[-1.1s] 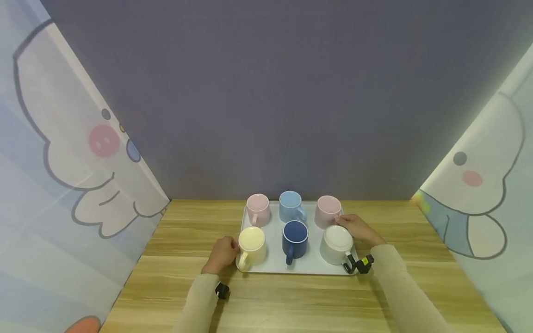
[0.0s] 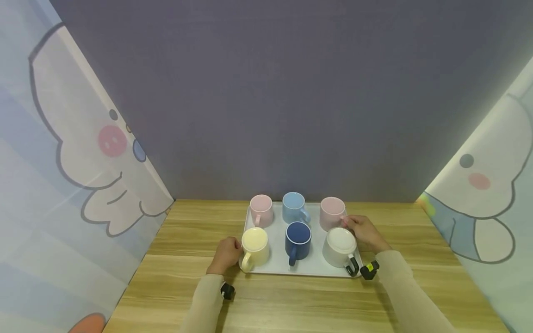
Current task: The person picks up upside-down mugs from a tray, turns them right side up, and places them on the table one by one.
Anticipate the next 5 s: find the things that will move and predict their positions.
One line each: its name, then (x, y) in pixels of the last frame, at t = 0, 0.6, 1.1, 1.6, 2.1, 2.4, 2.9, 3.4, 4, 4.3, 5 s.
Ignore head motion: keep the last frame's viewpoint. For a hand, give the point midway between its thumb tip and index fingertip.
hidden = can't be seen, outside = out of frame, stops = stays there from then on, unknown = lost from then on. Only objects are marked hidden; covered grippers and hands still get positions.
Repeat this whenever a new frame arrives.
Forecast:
pink mug: (332, 213) (333, 208) (329, 202) (327, 199) (325, 197) (325, 197) (328, 194) (325, 194) (321, 194) (314, 195) (304, 199)
left hand: (237, 255) (238, 255) (238, 255) (237, 254) (237, 255) (236, 256) (237, 255) (237, 255) (260, 218) (294, 222) (299, 219)
right hand: (345, 225) (348, 220) (347, 216) (343, 212) (340, 210) (342, 210) (346, 212) (340, 211) (336, 213) (330, 215) (320, 220)

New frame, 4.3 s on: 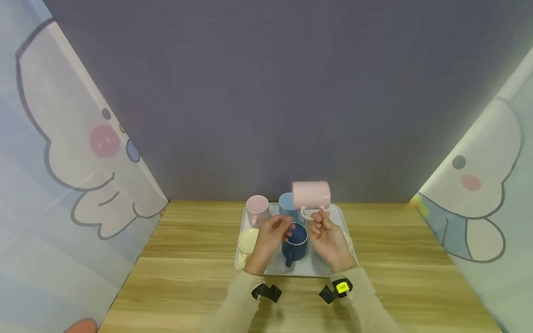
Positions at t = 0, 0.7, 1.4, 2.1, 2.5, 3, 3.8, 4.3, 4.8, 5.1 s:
pink mug: (311, 196) (301, 200) (288, 195) (229, 193) (223, 202) stops
left hand: (291, 224) (296, 221) (282, 217) (227, 211) (221, 216) (221, 219) (224, 218) (249, 223) stops
right hand: (327, 216) (318, 222) (321, 224) (360, 242) (358, 253) stops

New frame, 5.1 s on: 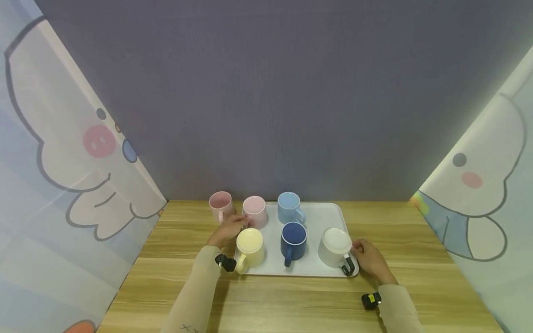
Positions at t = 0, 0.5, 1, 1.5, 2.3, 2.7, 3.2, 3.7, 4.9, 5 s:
pink mug: (255, 212) (253, 212) (253, 209) (255, 200) (258, 193) (258, 192) (262, 192) (260, 191) (275, 194) (276, 194)
left hand: (249, 226) (244, 225) (242, 221) (244, 211) (246, 204) (245, 202) (247, 202) (246, 205) (264, 211) (266, 212)
right hand: (357, 254) (357, 254) (358, 254) (357, 254) (357, 253) (357, 253) (357, 253) (357, 254) (309, 221) (303, 220)

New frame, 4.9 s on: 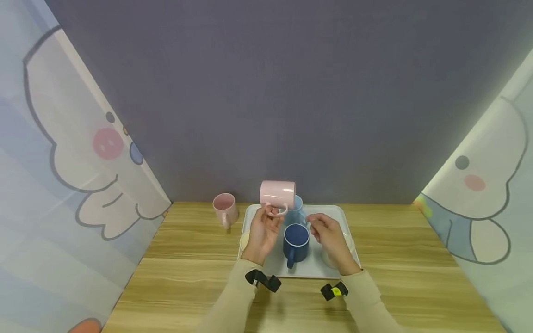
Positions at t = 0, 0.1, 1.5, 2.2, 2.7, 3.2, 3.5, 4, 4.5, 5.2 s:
pink mug: (277, 195) (279, 195) (308, 189) (356, 194) (359, 205) stops
white mug with black handle: (331, 255) (331, 255) (331, 255) (331, 255) (331, 255) (331, 255) (331, 255) (331, 255) (331, 255) (330, 239)
left hand: (267, 212) (268, 213) (259, 215) (233, 246) (237, 251) stops
right hand: (312, 222) (306, 221) (318, 215) (363, 211) (366, 219) (366, 220) (365, 220) (370, 228) (355, 261) (345, 262)

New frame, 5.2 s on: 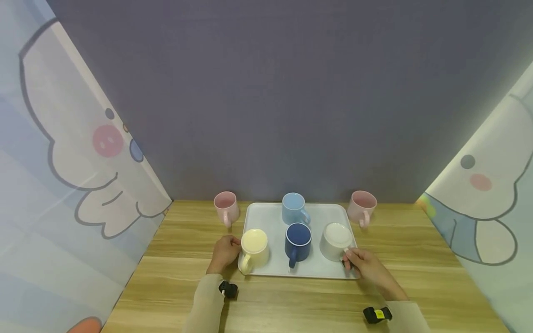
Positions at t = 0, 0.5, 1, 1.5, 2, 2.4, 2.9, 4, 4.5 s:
white mug with black handle: (336, 241) (334, 236) (333, 231) (334, 218) (333, 207) (328, 203) (324, 199) (327, 197) (319, 198)
left hand: (238, 251) (238, 251) (237, 251) (237, 251) (238, 251) (238, 251) (237, 251) (235, 244) (263, 220)
right hand: (348, 262) (344, 254) (342, 247) (343, 234) (343, 224) (340, 220) (340, 217) (340, 216) (331, 218)

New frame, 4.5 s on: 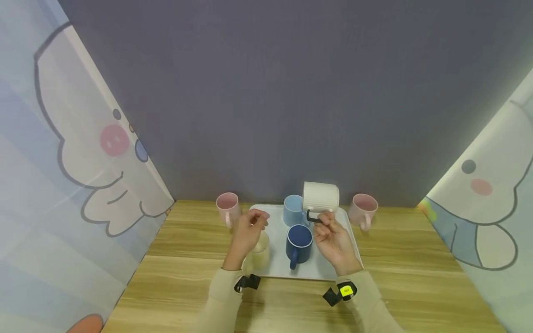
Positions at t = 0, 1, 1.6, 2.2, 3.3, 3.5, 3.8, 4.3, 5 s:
white mug with black handle: (321, 198) (305, 201) (287, 199) (242, 200) (206, 221) stops
left hand: (265, 220) (299, 225) (286, 221) (240, 220) (206, 234) (207, 235) (208, 235) (204, 233) (243, 260)
right hand: (332, 219) (320, 223) (330, 228) (361, 248) stops

